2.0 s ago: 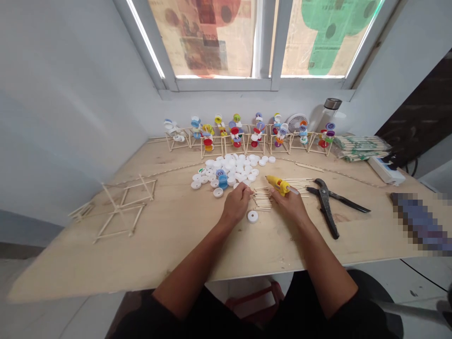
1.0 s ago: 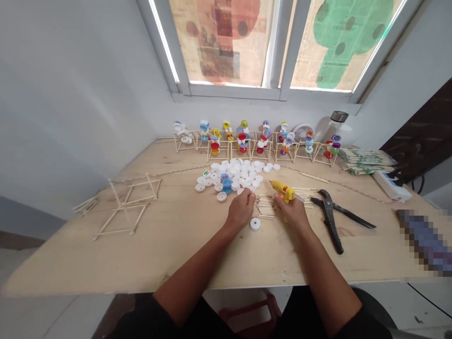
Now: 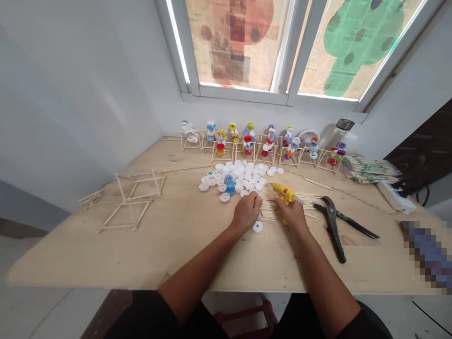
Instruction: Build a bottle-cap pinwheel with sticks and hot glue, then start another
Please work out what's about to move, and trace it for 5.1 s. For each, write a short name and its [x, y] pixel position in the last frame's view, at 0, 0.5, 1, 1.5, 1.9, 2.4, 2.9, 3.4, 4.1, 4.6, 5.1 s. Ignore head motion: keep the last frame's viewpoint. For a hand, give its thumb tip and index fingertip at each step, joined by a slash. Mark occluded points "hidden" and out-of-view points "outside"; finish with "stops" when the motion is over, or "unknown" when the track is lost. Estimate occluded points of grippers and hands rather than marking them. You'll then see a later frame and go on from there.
yellow hot glue gun: [284, 192] [296, 192] [315, 203] [304, 204] [295, 205] [293, 208] [293, 208] [290, 210] [287, 210] stops
left hand: [258, 198]/[259, 206] [256, 197]/[257, 205] [255, 196]/[258, 202] [254, 195]/[257, 202] [254, 196]/[256, 203] [258, 206]/[255, 213] [260, 205]/[257, 212] [264, 207]/[261, 215] [264, 205]/[260, 214] [264, 208]/[262, 218] [265, 211]/[266, 221]
right hand: [276, 195]/[275, 194] [285, 193]/[285, 191] [304, 205]/[302, 203] unknown

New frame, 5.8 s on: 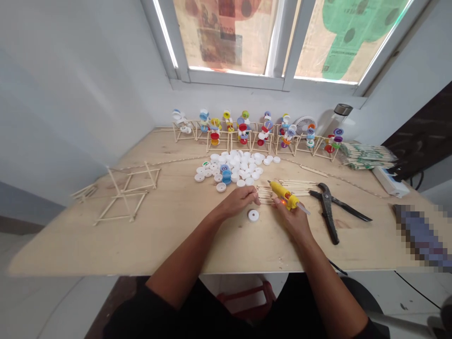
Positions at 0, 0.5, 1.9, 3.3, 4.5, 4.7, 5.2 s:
yellow hot glue gun: [285, 195] [290, 194] [276, 209] [272, 212] stops
left hand: [258, 195]/[259, 205] [249, 187]/[249, 194] [247, 194]/[251, 197] stops
right hand: [275, 200]/[275, 199] [282, 198]/[279, 199] [269, 214]/[274, 219] stops

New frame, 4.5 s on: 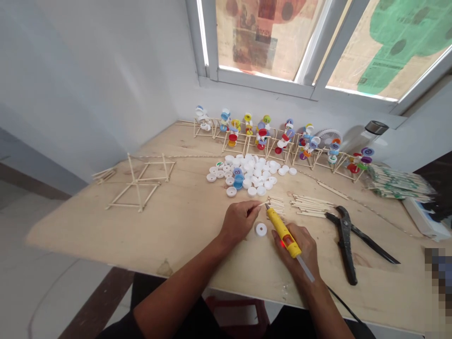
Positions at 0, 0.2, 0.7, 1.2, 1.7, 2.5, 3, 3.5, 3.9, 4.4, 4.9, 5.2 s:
yellow hot glue gun: [284, 234] [285, 233] [284, 232] [286, 232] [286, 232] [292, 229] stops
short wooden stick: [259, 205] [259, 205] [259, 206] [260, 205] [260, 205] [252, 218] [254, 226] stops
left hand: [259, 208]/[264, 208] [259, 208]/[264, 207] [259, 209]/[264, 209] [259, 208]/[263, 211] [259, 209]/[264, 211] [248, 222]/[255, 220] [248, 229]/[254, 226] stops

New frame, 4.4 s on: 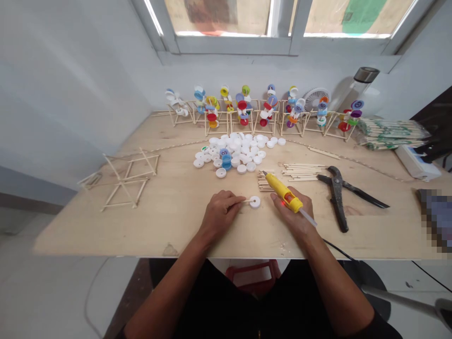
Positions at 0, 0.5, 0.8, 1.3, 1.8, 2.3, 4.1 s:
yellow hot glue gun: [284, 192] [284, 192] [284, 193] [284, 193] [285, 193] [284, 193] [295, 189]
left hand: [240, 203]/[247, 201] [240, 204]/[247, 202] [240, 204]/[247, 202] [239, 205]/[246, 197] [242, 211]/[252, 201] [245, 211]/[254, 203] [259, 200]/[262, 200]
right hand: [274, 196]/[285, 206] [273, 197]/[285, 206] [273, 196]/[284, 205] [274, 197]/[286, 206] [275, 196]/[287, 207] [275, 197]/[286, 207] [283, 191]/[287, 197]

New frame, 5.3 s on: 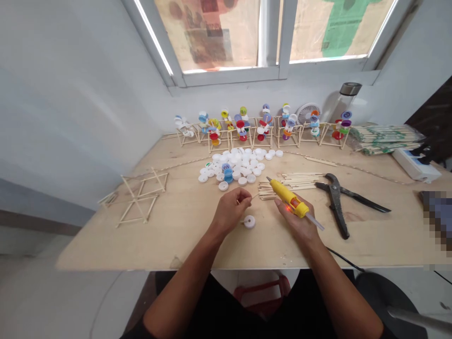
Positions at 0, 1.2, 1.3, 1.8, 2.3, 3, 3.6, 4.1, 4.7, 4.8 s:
yellow hot glue gun: [290, 199] [277, 208] [277, 208] [275, 211] [274, 213] [275, 210] [276, 211] [274, 212] [283, 205] [287, 203]
short wooden stick: [249, 199] [237, 198] [237, 198] [240, 201] [238, 202] [240, 201] [239, 202] [239, 203] [237, 208] [236, 222]
left hand: [250, 200]/[251, 202] [238, 201]/[240, 196] [238, 202]/[240, 196] [241, 202]/[244, 197] [241, 203]/[243, 198] [241, 203]/[244, 198] [241, 203]/[244, 198] [241, 204]/[244, 198] [237, 214]/[240, 207] [235, 222]/[239, 215]
right hand: [276, 202]/[282, 207] [265, 215]/[268, 215] [266, 215]/[270, 217] [264, 218]/[277, 223] [264, 219]/[278, 223] [265, 215]/[278, 222] [265, 217]/[278, 223] [265, 216]/[277, 222] [270, 210]/[278, 215] [271, 209]/[278, 212]

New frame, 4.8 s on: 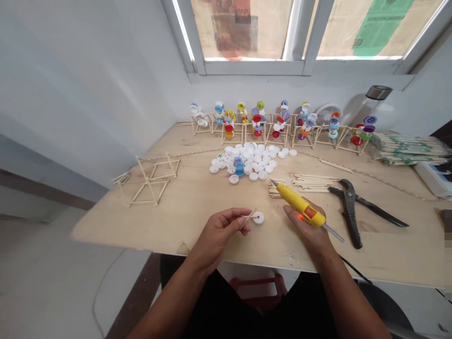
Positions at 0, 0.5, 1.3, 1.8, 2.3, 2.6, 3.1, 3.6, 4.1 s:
yellow hot glue gun: [302, 204] [302, 204] [306, 203] [313, 201] [310, 202] stops
short wooden stick: [251, 215] [254, 209] [255, 207] [262, 203] stops
short wooden stick: [249, 217] [255, 192] [247, 189] [265, 183] [251, 217] [252, 220] stops
left hand: [249, 217]/[251, 210] [254, 197]/[256, 193] [253, 191]/[251, 183] [269, 186]/[268, 180] [250, 225]/[254, 218] stops
right hand: [285, 209]/[291, 212] [285, 207]/[291, 208] [289, 204]/[293, 205] [295, 202]/[302, 209] [291, 202]/[299, 211] [292, 202]/[298, 209] stops

